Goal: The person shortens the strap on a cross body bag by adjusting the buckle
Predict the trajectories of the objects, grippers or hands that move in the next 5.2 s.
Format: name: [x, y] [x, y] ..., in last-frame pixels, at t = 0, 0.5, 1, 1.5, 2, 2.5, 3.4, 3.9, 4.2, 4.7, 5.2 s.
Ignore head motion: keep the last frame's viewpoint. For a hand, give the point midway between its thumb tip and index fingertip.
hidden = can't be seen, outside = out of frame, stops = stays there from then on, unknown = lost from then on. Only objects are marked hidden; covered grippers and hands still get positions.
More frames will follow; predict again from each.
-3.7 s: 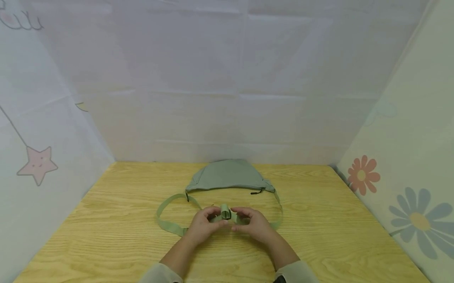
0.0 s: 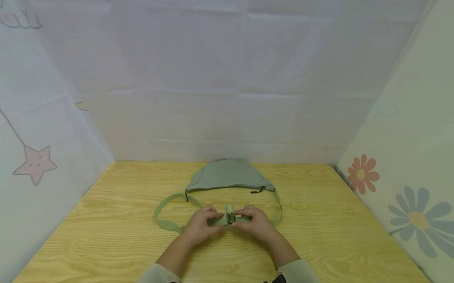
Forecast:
left hand: [229, 223] [226, 223] [225, 223] [219, 222] [207, 221] [202, 221] [224, 220] [234, 222] [235, 222] [233, 218] [232, 217]

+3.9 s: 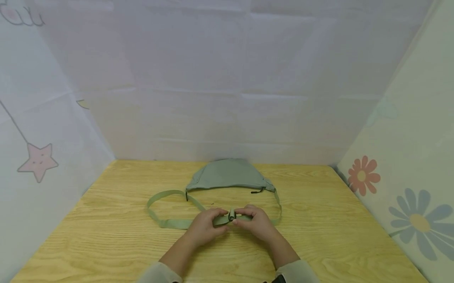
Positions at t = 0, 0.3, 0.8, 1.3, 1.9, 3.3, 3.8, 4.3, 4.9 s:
left hand: [233, 221] [235, 221] [233, 218] [232, 217] [233, 220] [233, 220] [232, 218] [227, 217] [221, 213]

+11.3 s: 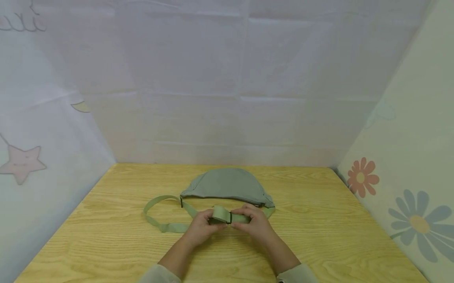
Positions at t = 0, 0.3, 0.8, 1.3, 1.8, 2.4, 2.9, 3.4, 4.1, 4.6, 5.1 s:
left hand: [232, 223] [231, 227] [230, 226] [226, 223] [217, 223] [214, 225] [213, 225] [203, 224] [197, 224] [213, 221] [232, 223]

